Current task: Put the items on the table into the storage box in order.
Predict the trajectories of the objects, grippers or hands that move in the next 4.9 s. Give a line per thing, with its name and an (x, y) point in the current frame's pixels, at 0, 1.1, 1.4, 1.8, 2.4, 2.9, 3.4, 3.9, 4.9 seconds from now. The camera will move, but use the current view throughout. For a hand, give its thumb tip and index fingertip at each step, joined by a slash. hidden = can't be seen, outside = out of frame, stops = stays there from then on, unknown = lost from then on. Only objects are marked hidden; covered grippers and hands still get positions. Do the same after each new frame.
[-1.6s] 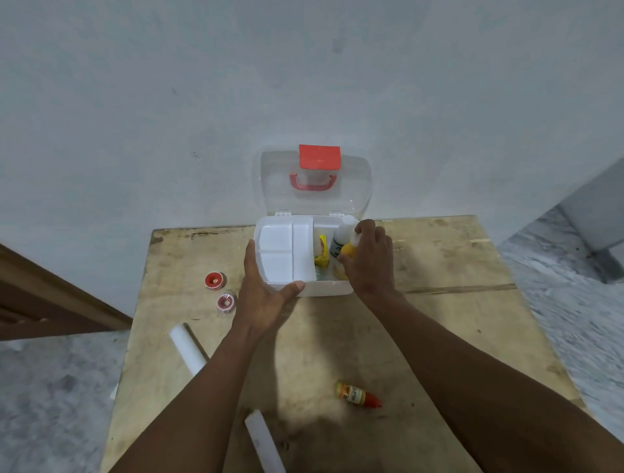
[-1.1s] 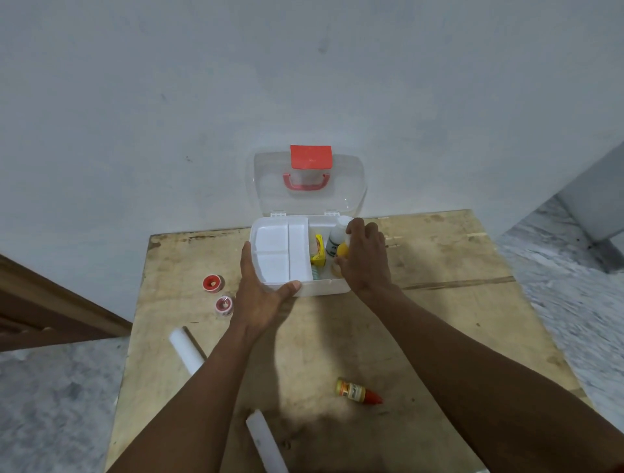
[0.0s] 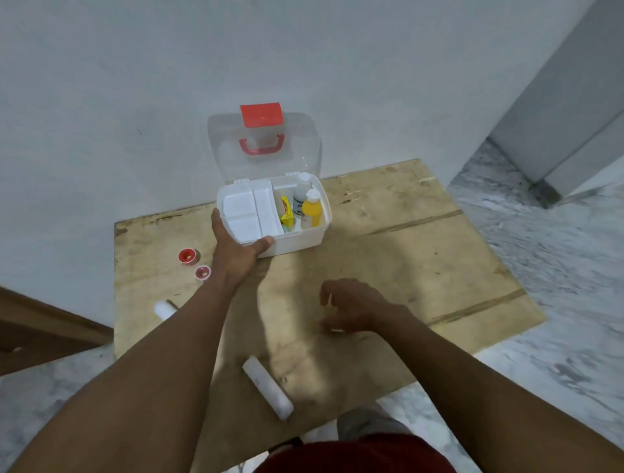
small bottle with red cap: (332, 322) (295, 208) (289, 208) hidden hidden hidden (299, 221) stops
white bandage roll: (268, 387) (268, 387) (268, 387) (268, 387) (268, 387) (268, 387) (268, 387) (268, 387) (249, 372)
left hand: (273, 238)/(221, 206) (274, 234)/(227, 203) (273, 236)/(223, 205) (273, 237)/(224, 205) (273, 237)/(223, 205) (275, 236)/(222, 205) (275, 235)/(230, 205) (277, 236)/(239, 208) (258, 377)/(243, 383)
right hand: (321, 323)/(323, 302) (290, 215)/(293, 196) (292, 206)/(293, 204) (295, 213)/(296, 212) (297, 210)/(295, 206) (292, 213)/(295, 208) (308, 237)/(310, 189) (315, 235)/(304, 177) (321, 235)/(307, 184)

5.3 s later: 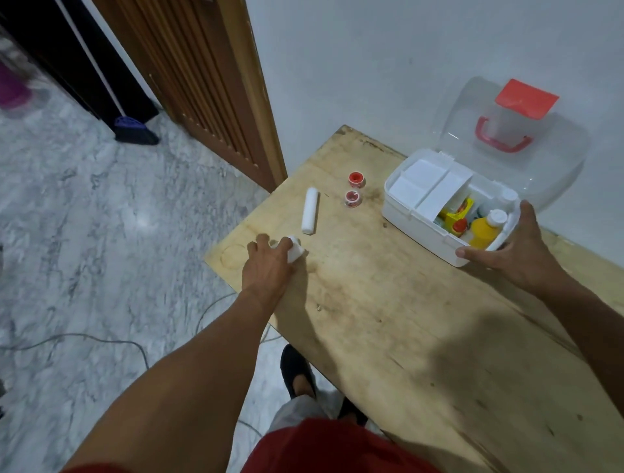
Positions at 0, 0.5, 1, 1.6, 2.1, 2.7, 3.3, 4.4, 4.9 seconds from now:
white bandage roll: (294, 253) (304, 249) (451, 178) (480, 230) (481, 239) stops
white bandage roll: (284, 242) (304, 244) (448, 168) (488, 206) (482, 198) (471, 214) (472, 229) (464, 226) (464, 226)
left hand: (290, 262)/(286, 242) (303, 254)/(301, 247) (460, 188)/(460, 186) (485, 232)/(480, 224) (492, 212)/(475, 219) (463, 220)/(480, 202) (470, 219)/(476, 217) (366, 184)/(352, 169) (328, 214)/(317, 182)
right hand: (456, 250)/(496, 203) (453, 251)/(498, 198) (455, 251)/(504, 193) (454, 248)/(510, 196) (453, 249)/(505, 197) (453, 246)/(507, 197) (455, 248)/(514, 198) (436, 250)/(481, 196) (459, 253)/(494, 196)

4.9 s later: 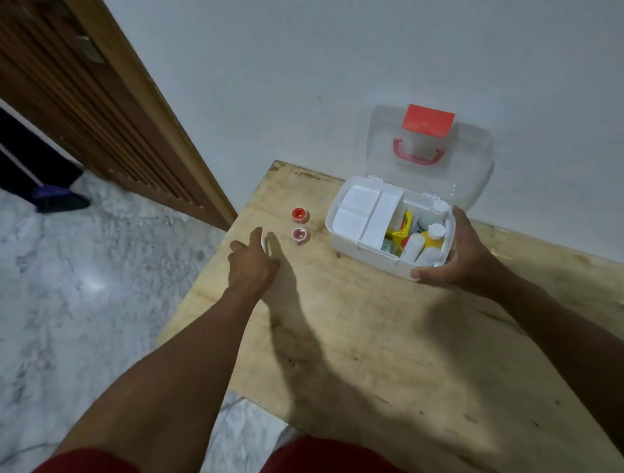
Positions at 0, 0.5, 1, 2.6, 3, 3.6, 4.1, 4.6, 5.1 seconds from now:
white bandage roll: (263, 248) (271, 243) (371, 201) (378, 220) stops
red tape roll: (300, 215) (300, 215) (300, 215) (300, 215) (300, 212) (297, 199) (360, 189) (363, 196) (362, 195)
left hand: (279, 260)/(260, 229) (279, 256)/(268, 218) (376, 220)/(378, 179) (300, 241)/(270, 221) (315, 218)/(291, 209) (306, 194)/(296, 192) (362, 197)/(364, 181) (362, 204)/(366, 193) (373, 208)/(364, 174)
right hand: (411, 274)/(428, 211) (412, 278)/(428, 207) (410, 277)/(438, 204) (412, 277)/(425, 214) (412, 272)/(427, 207) (409, 267)/(436, 201) (411, 274)/(439, 200) (409, 273)/(439, 203) (412, 275)/(433, 204)

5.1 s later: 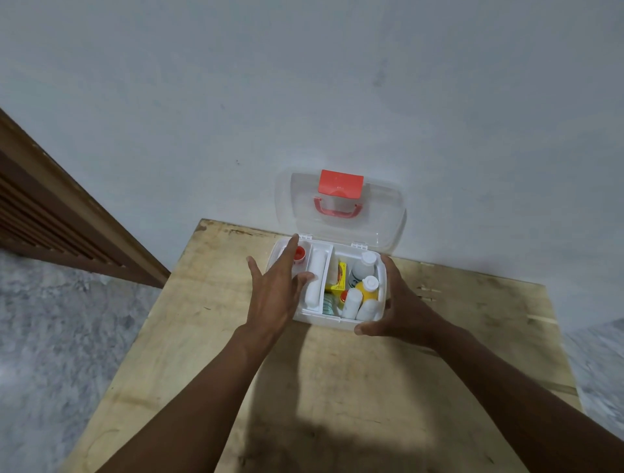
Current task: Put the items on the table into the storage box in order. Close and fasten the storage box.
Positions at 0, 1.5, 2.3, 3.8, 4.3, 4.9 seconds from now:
left hand: (308, 269)/(294, 235) (307, 314)/(282, 267) (303, 308)/(278, 263) (303, 316)/(277, 256) (299, 321)/(274, 256) (304, 312)/(277, 259)
right hand: (355, 332)/(364, 257) (356, 287)/(390, 253) (348, 191)/(355, 183) (323, 327)/(353, 292) (323, 323)/(367, 287) (320, 316)/(366, 286)

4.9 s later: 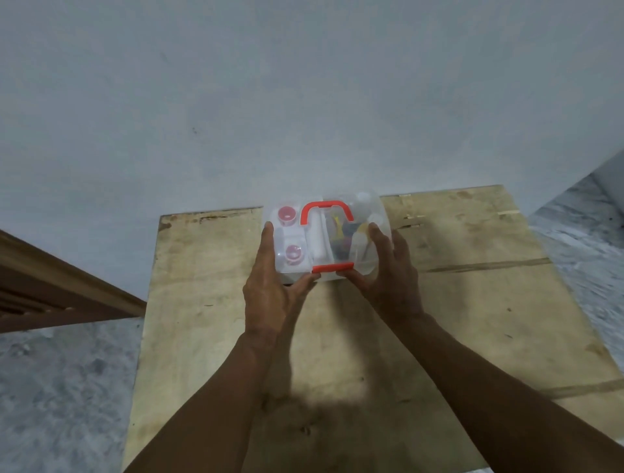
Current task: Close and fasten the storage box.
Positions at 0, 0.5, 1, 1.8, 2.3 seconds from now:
clear storage box with red handle and latch: (327, 238) (328, 236) (325, 232) (320, 207) (322, 211)
left hand: (322, 267)/(275, 224) (331, 271)/(265, 221) (328, 263)/(278, 223) (320, 237)/(272, 201) (323, 243)/(262, 204)
right hand: (336, 268)/(371, 224) (334, 263)/(375, 220) (340, 250)/(355, 219) (332, 229)/(367, 198) (332, 240)/(376, 202)

